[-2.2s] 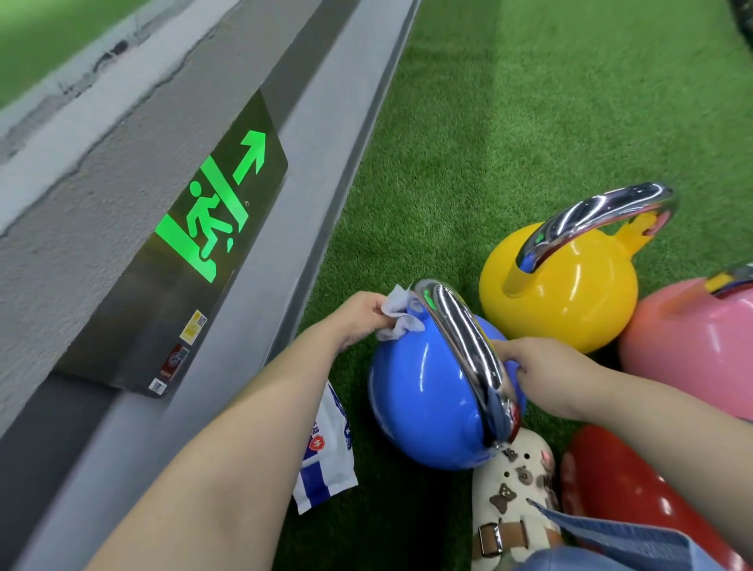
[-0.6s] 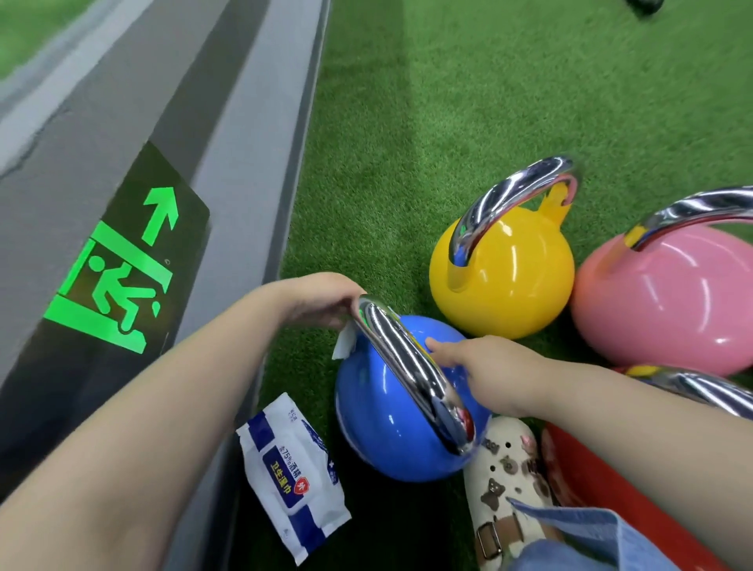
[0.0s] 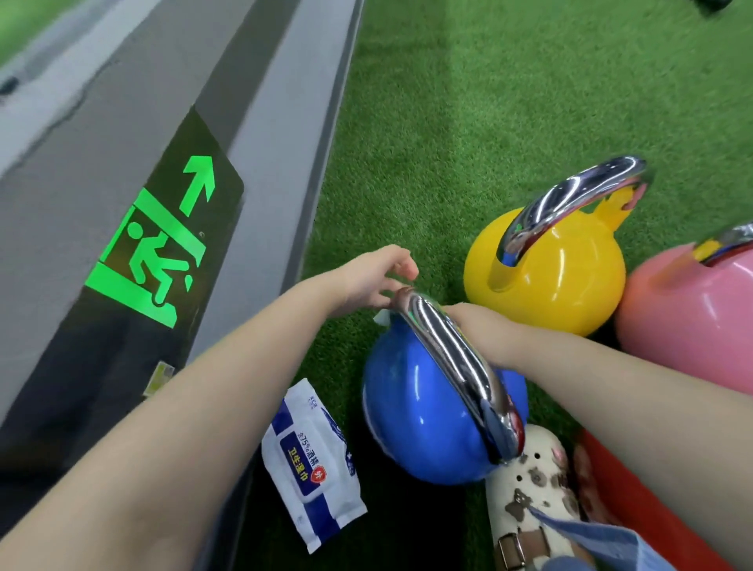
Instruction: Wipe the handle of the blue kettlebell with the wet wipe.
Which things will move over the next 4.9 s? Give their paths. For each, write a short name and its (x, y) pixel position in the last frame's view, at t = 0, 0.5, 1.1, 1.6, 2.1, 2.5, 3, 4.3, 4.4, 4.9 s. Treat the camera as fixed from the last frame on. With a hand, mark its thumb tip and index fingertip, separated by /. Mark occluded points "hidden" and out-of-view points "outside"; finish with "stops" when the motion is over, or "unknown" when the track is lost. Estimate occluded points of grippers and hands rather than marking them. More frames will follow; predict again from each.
white wet wipe: (384, 317) (406, 324) (393, 316) (392, 316) (428, 311) (418, 312) (421, 327) (419, 296) (410, 300) (397, 393)
blue kettlebell with chrome handle: (441, 394) (441, 394) (441, 394) (441, 394) (441, 394) (441, 394) (441, 394) (434, 396) (434, 396) (456, 382)
left hand: (409, 263)/(415, 278) (394, 337)/(393, 306) (417, 328)/(405, 307) (408, 334)/(410, 300) (412, 314)/(411, 277) (404, 303)/(396, 300) (417, 309)/(395, 290) (386, 263)/(420, 296) (372, 266)/(410, 300) (385, 419)/(395, 357)

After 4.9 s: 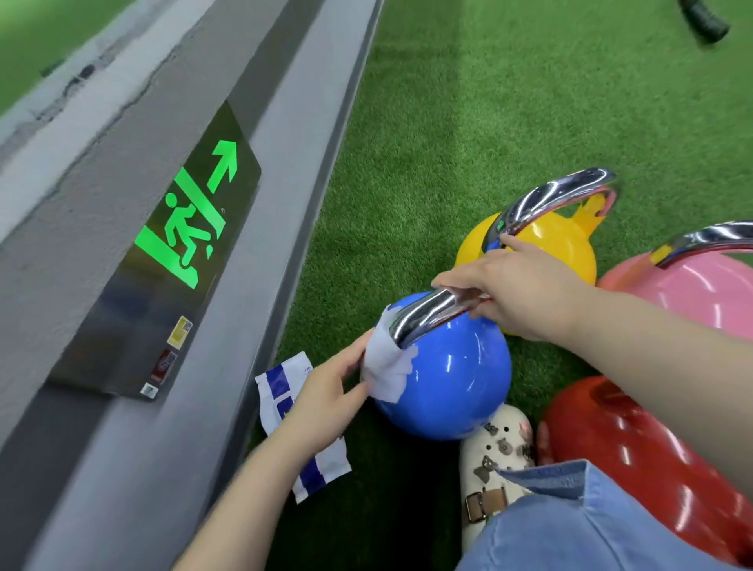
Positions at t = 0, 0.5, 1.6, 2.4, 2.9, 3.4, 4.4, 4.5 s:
white wet wipe: (386, 357) (379, 354) (389, 300) (370, 316) (484, 307) (412, 302) (512, 335) (503, 341)
blue kettlebell with chrome handle: (439, 359) (443, 360) (441, 364) (443, 365) (452, 378) (445, 367) (461, 388) (466, 393)
left hand: (373, 379)/(386, 325) (415, 360)/(394, 340) (395, 305)/(407, 290) (397, 320)/(398, 309) (454, 314)/(459, 301) (402, 310)/(410, 305) (491, 347)/(500, 287) (488, 358)/(506, 269)
right hand: (471, 299)/(437, 280) (473, 302)/(458, 297) (456, 324)/(447, 287) (460, 322)/(446, 282) (476, 349)/(485, 243) (513, 362)/(521, 268) (563, 322)/(538, 278) (564, 324)/(532, 270)

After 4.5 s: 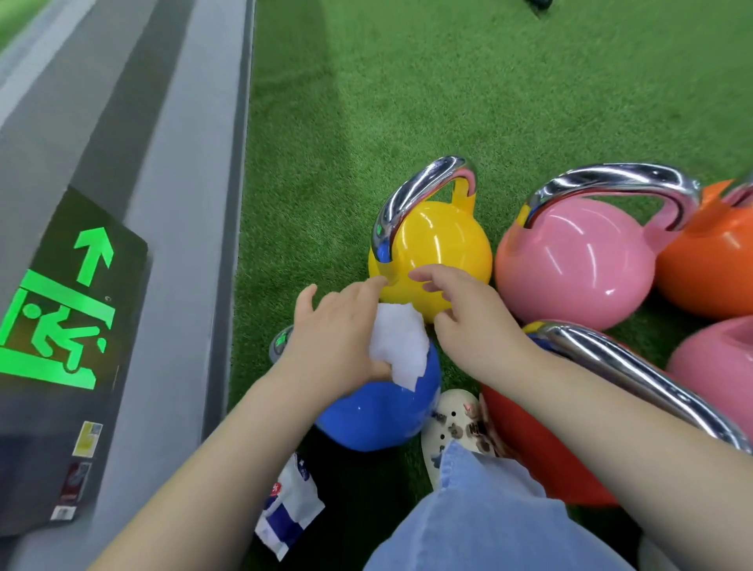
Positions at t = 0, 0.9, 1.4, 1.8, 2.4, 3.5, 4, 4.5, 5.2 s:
white wet wipe: (400, 341) (313, 333) (362, 322) (403, 318) (411, 321) (397, 317) (357, 320) (419, 332) (426, 351)
blue kettlebell with chrome handle: (379, 403) (354, 386) (365, 374) stops
left hand: (391, 362)/(385, 274) (298, 353)/(293, 337) (333, 396)/(338, 380) (367, 397)/(345, 352) (385, 393)/(347, 338) (387, 394)/(349, 344) stops
right hand: (443, 310)/(404, 269) (314, 326)/(312, 322) (366, 314)/(363, 311) (379, 320)/(381, 313) (380, 332)/(384, 317) (384, 334)/(371, 307) (341, 323)/(354, 316) (390, 349)/(390, 331) (396, 369)/(401, 326)

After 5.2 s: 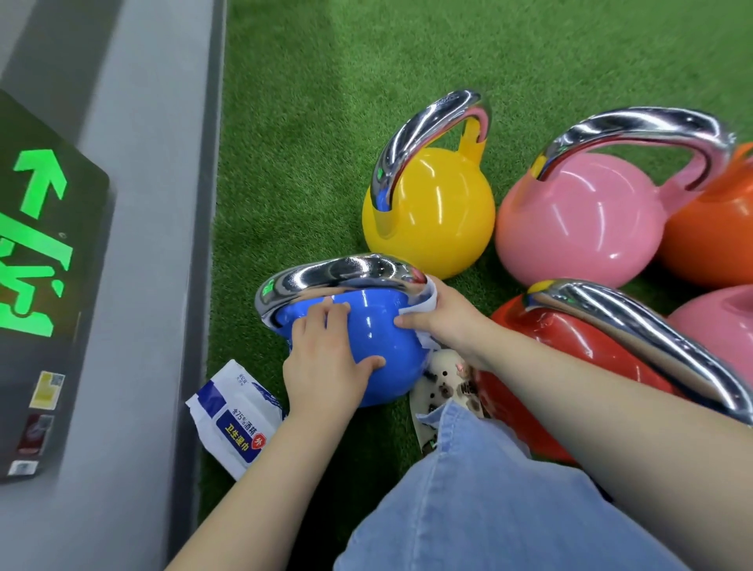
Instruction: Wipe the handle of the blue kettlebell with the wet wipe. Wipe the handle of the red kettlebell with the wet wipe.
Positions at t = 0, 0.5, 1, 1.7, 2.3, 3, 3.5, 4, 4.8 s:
white wet wipe: (424, 308) (417, 294) (407, 321) (484, 331) (627, 264) (556, 297) (533, 304) (515, 306) (511, 334)
left hand: (382, 353)/(341, 299) (383, 352)/(342, 297) (382, 351)/(341, 296) (378, 346)/(371, 310) (582, 254)/(589, 242) (536, 318)/(514, 292) (533, 309)/(565, 273) (524, 321)/(540, 317) (494, 335)/(490, 356)
right hand: (391, 325)/(398, 282) (372, 310)/(394, 305) (395, 307)/(390, 308) (444, 314)/(419, 317) (632, 255)/(570, 242) (571, 264)/(573, 245) (549, 271)/(545, 260) (592, 306)/(571, 292) (588, 302)/(570, 284)

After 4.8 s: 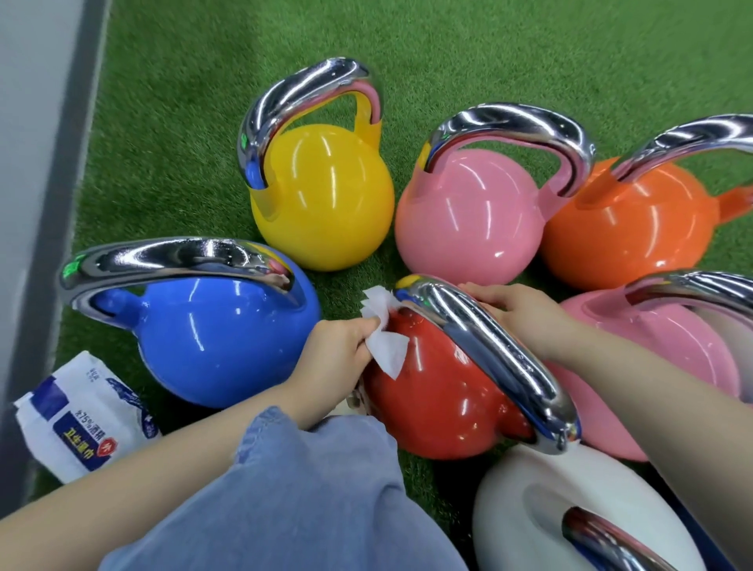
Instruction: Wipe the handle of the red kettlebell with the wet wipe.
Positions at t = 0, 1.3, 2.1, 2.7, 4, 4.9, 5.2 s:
white wet wipe: (384, 332) (387, 302) (404, 302) (444, 309) (411, 292) (437, 315) (404, 297)
left hand: (370, 332)/(355, 355) (406, 342)/(432, 313) (433, 325)/(426, 315) (460, 297)/(454, 306) (448, 316)/(440, 305) (416, 321)/(458, 259) (345, 272)/(388, 243)
right hand: (462, 301)/(452, 282) (464, 303)/(452, 283) (466, 308)/(454, 284) (468, 302)/(449, 302) (500, 245)/(481, 230) (458, 291)/(450, 267) (430, 317)/(425, 302)

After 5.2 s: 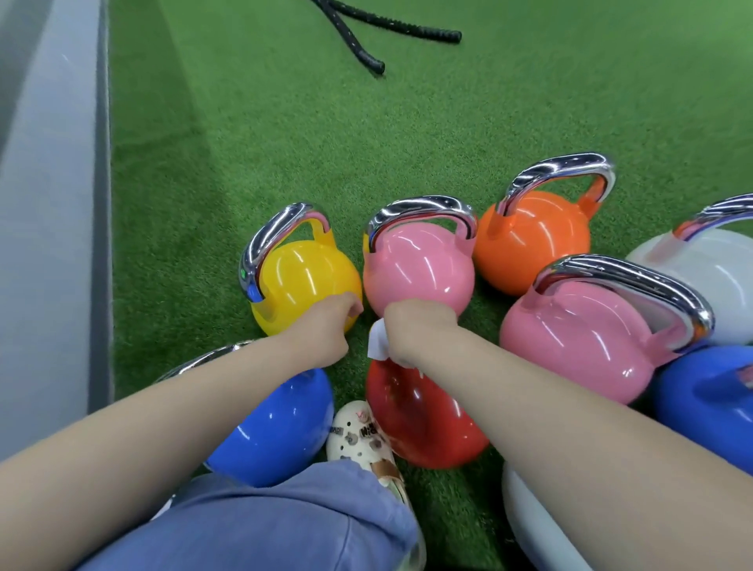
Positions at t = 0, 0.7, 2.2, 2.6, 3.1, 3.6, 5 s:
white wet wipe: (378, 340) (417, 346) (477, 372) (466, 362) (440, 359) (501, 400) (500, 418)
left hand: (334, 338)/(359, 309) (352, 324)/(378, 306) (447, 363)/(447, 331) (446, 359)/(446, 328) (441, 350)/(439, 332) (445, 362)/(442, 328) (441, 368)/(440, 328)
right hand: (398, 347)/(394, 339) (441, 351)/(437, 335) (463, 412)/(486, 387) (468, 370)/(475, 375) (440, 349)/(453, 366) (487, 389)/(494, 398) (457, 379)/(532, 373)

